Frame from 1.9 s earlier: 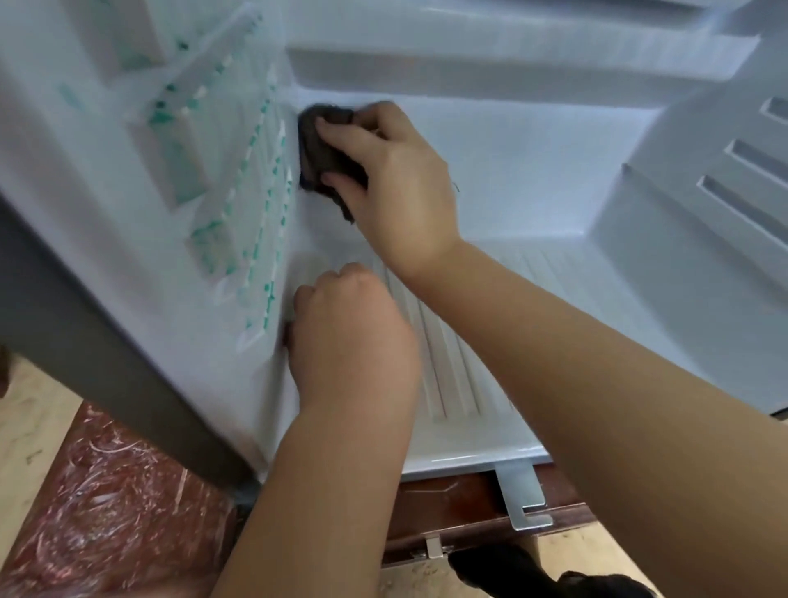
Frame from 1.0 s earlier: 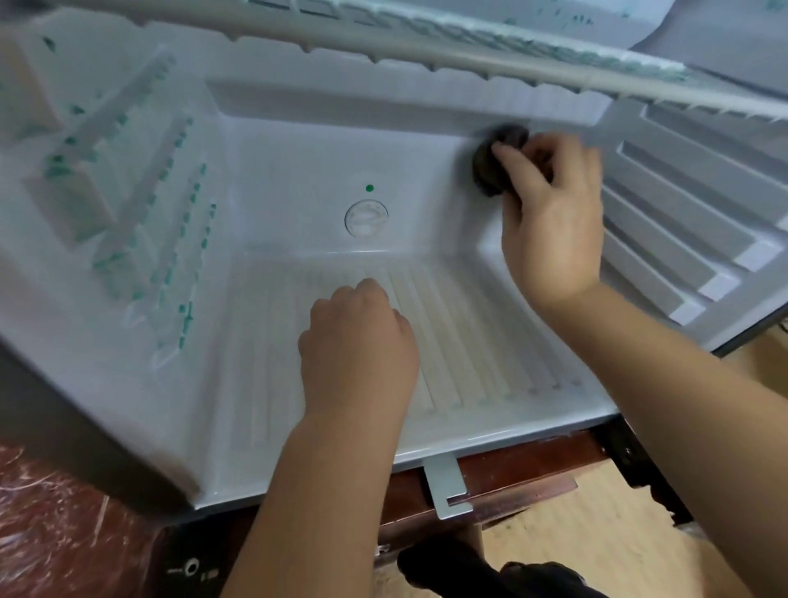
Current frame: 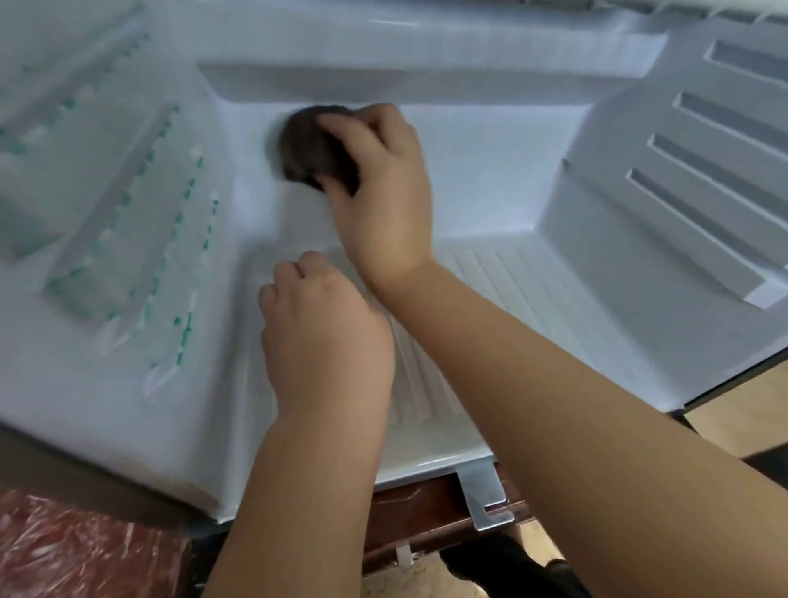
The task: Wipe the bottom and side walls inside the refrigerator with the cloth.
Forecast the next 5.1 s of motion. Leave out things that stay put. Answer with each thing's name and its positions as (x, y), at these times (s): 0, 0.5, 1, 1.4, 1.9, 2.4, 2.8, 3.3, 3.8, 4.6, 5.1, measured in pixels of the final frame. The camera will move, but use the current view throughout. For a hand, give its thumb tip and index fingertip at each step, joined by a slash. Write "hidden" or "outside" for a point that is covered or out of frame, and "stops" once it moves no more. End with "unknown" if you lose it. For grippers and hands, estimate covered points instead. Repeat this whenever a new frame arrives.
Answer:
dark brown cloth: (316, 148) (275, 240) (517, 221) (545, 266) (614, 384) (354, 260) (280, 324) (457, 468) (459, 290) (600, 96) (378, 73)
left hand: (325, 295)/(315, 265) (294, 298)/(284, 266) (392, 299)/(377, 275) (385, 313)/(379, 291) (367, 358)/(367, 312) (346, 403)/(352, 372) (326, 514)/(353, 474) outside/(307, 560) (399, 344)/(405, 322) (431, 255)/(423, 211) (375, 279)/(367, 256)
right hand: (330, 181)/(323, 129) (271, 248)/(263, 240) (536, 235)/(525, 214) (566, 288)/(557, 269) (651, 395)/(610, 338) (373, 259)/(347, 235) (297, 318)/(251, 304) (493, 467)/(467, 387) (450, 295)/(440, 253) (602, 102)/(657, 60) (383, 102)/(396, 34)

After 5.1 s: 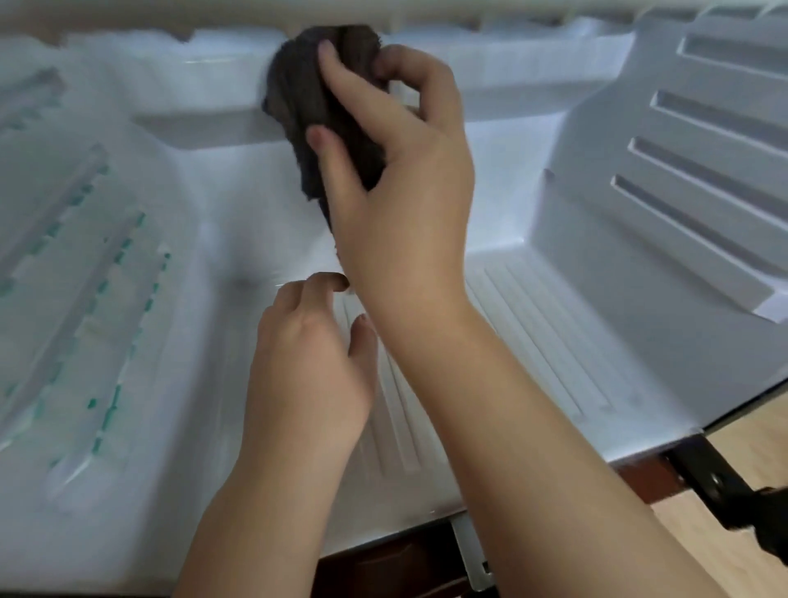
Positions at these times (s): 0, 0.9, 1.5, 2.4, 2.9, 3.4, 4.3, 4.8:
dark brown cloth: (323, 108) (174, 135) (236, 222) (434, 223) (434, 366) (352, 425) (210, 343) (146, 585)
left hand: (348, 316)/(342, 291) (322, 358)/(309, 336) (307, 356)/(303, 313) (318, 347)/(308, 312) (359, 428)/(359, 374) outside outside outside
right hand: (331, 138)/(336, 67) (193, 151)/(177, 103) (235, 215)/(210, 190) (451, 218)/(423, 196) (453, 349)/(418, 322) (354, 349)/(332, 326) (221, 309)/(167, 258) (155, 552)/(35, 548)

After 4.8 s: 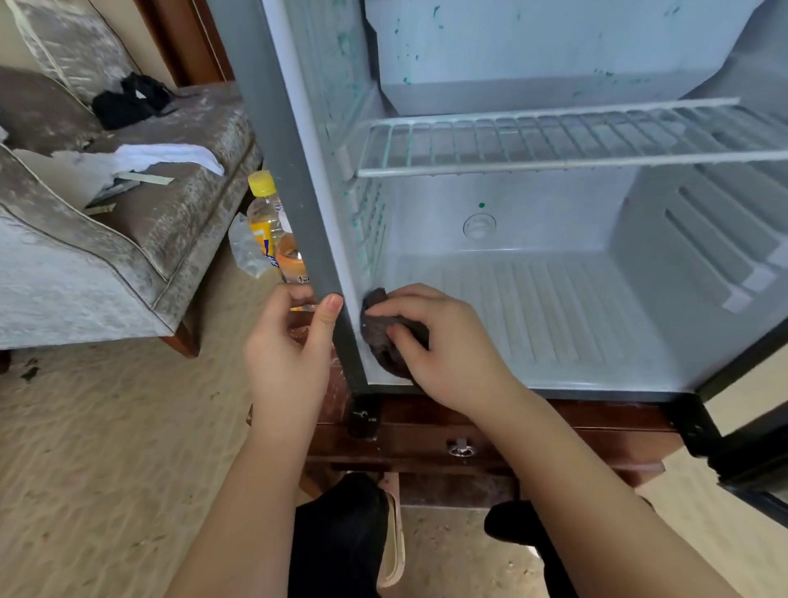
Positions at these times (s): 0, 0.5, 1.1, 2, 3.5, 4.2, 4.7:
dark brown cloth: (389, 335) (441, 436) (463, 428) (458, 397) (396, 257) (397, 279) (446, 384)
left hand: (333, 290)/(324, 293) (328, 296)/(323, 287) (326, 293)/(323, 290) (441, 356)/(434, 347) (337, 274)/(314, 275) (337, 273)/(317, 279) (321, 279)/(316, 277)
right hand: (392, 327)/(363, 312) (449, 452)/(433, 413) (458, 441)/(450, 410) (469, 375)/(461, 342) (397, 218)/(389, 189) (399, 258)/(376, 236) (451, 360)/(430, 327)

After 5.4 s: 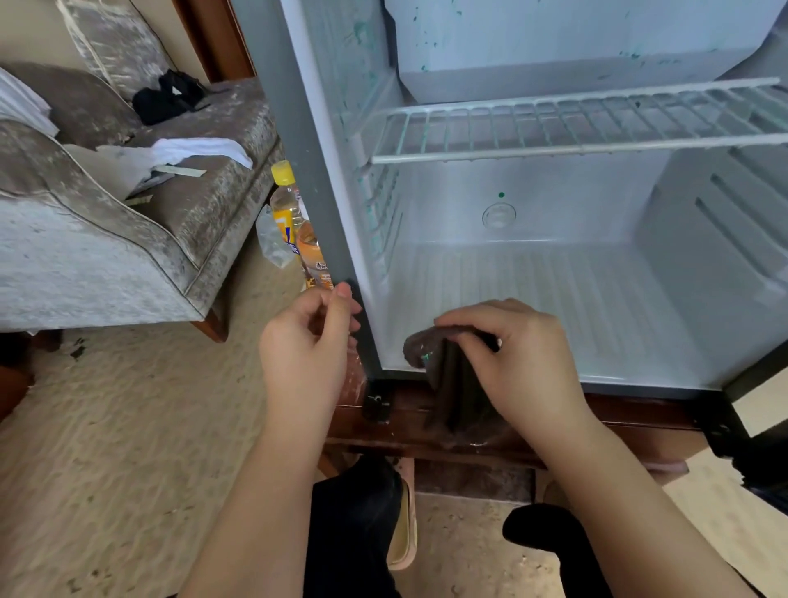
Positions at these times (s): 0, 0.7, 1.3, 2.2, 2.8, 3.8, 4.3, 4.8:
dark brown cloth: (456, 380) (426, 363) (425, 263) (418, 233) (416, 266) (479, 392) (460, 376) (455, 344)
left hand: (339, 282)/(358, 309) (380, 313)/(385, 315) (328, 252)/(327, 262) (333, 255)/(330, 265) (331, 251)/(332, 264) (451, 340)/(453, 348) (431, 326)/(444, 320) (359, 288)/(356, 320)
right hand: (453, 330)/(436, 321) (437, 330)/(445, 319) (438, 200)/(441, 200) (414, 194)/(421, 170) (401, 223)/(394, 220) (461, 371)/(461, 354) (468, 364)/(463, 344) (451, 267)/(453, 280)

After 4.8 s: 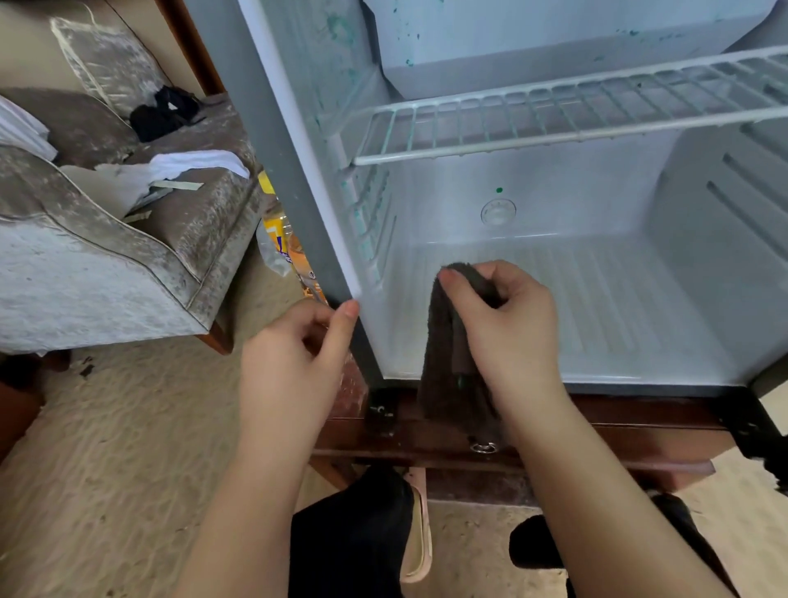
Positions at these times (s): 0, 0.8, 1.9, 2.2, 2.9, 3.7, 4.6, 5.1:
dark brown cloth: (456, 351) (395, 345) (436, 352) (456, 376) (452, 366) (429, 338) (436, 363) (435, 348)
left hand: (350, 297)/(349, 331) (315, 277)/(345, 319) (383, 292)/(396, 294) (433, 308)/(435, 295) (426, 305)/(442, 292) (341, 266)/(331, 278) (344, 260)/(328, 292) (337, 269)/(328, 298)
right hand: (448, 270)/(451, 283) (396, 333)/(381, 309) (514, 359)/(488, 356) (488, 316)/(486, 309) (435, 307)/(443, 292) (408, 216)/(398, 210) (394, 277)/(385, 281) (400, 241)/(399, 243)

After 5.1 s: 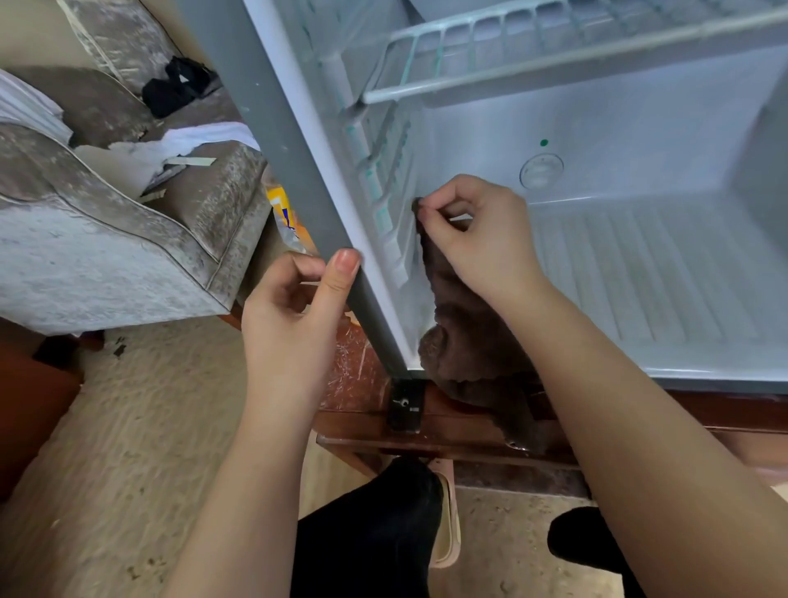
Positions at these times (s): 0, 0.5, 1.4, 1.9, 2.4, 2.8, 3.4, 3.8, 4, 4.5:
dark brown cloth: (468, 335) (453, 376) (490, 418) (570, 384) (486, 390) (517, 390) (429, 208) (423, 208) (417, 250) (427, 251)
left hand: (346, 245)/(339, 281) (349, 239)/(342, 278) (344, 291)/(360, 325) (565, 348)/(566, 353) (481, 286)/(478, 294) (423, 270)/(397, 350) (355, 244)/(336, 270) stops
right hand: (424, 209)/(424, 211) (409, 296)/(431, 274) (483, 346)/(524, 332) (614, 271)/(660, 261) (492, 357)/(504, 344) (502, 312)/(509, 316) (427, 200)/(424, 146) (436, 213)/(412, 174) (431, 253)/(409, 215) (442, 213)/(422, 170)

